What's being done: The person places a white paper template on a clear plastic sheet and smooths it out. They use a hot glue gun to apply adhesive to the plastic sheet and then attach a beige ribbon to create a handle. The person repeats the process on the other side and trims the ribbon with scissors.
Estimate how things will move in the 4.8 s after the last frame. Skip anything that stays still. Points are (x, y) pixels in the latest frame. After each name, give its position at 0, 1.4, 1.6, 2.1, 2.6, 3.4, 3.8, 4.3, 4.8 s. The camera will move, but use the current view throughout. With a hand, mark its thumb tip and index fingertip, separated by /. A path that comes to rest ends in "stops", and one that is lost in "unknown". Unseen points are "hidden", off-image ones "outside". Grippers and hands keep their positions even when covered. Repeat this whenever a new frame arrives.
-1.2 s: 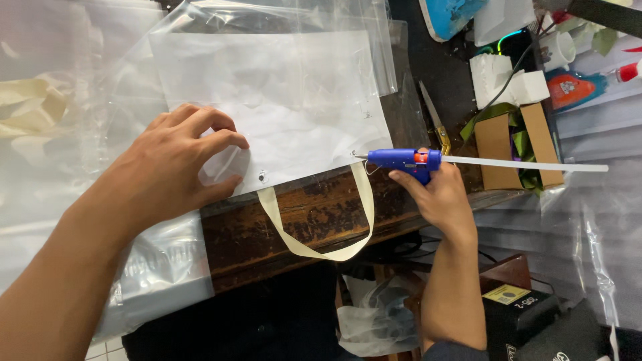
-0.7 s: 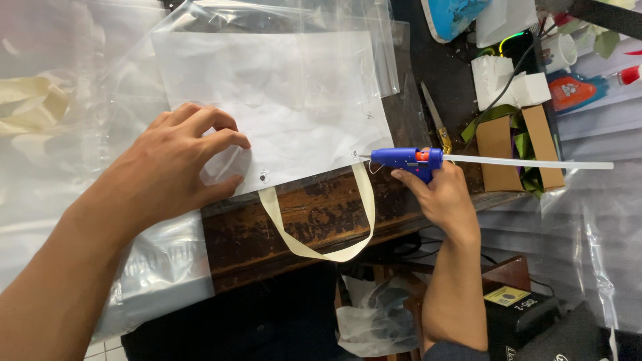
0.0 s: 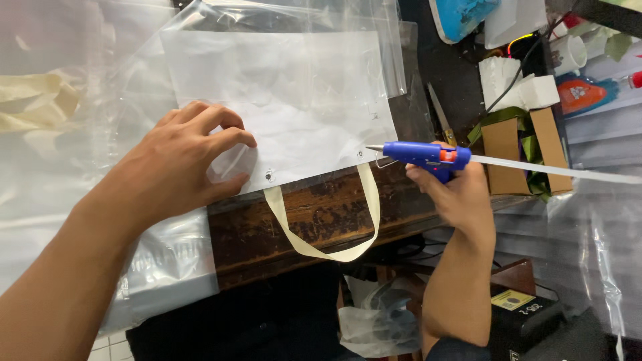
blue hot glue gun: (429, 158) (368, 142) (482, 120) (481, 100) (490, 112) stops
loose beige ribbon: (40, 102) (40, 102) (40, 102) (40, 102) (40, 102) outside (254, 274) (296, 308) (281, 293)
left hand: (246, 180)/(252, 150) (249, 176)/(251, 150) (246, 183)/(253, 152) (243, 179)/(254, 147) (234, 190)/(230, 161) (141, 161)/(129, 151) (237, 303)/(245, 325) (313, 315)/(327, 305) (337, 270)/(340, 279)
right hand: (410, 171)/(416, 164) (349, 167)/(361, 148) (462, 123)/(450, 136) (466, 105)/(465, 108) (400, 149)/(399, 146) (235, 215)/(220, 200) (278, 281)/(283, 278) (312, 293)/(311, 284) (350, 247)/(349, 249)

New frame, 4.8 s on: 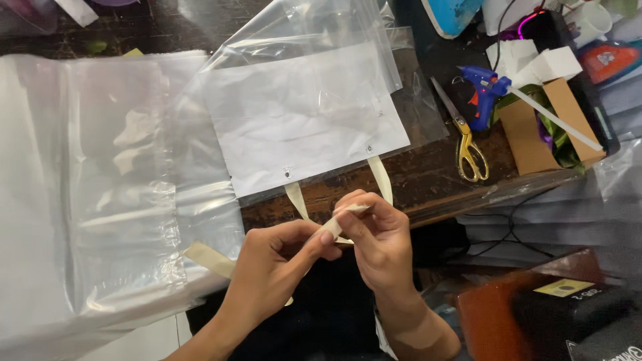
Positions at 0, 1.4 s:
loose beige ribbon: (286, 256) (277, 245)
gold-handled scissors: (463, 131) (400, 211)
left hand: (331, 234)/(339, 246) (329, 189)/(327, 183)
right hand: (342, 215)/(343, 218) (406, 268)/(416, 258)

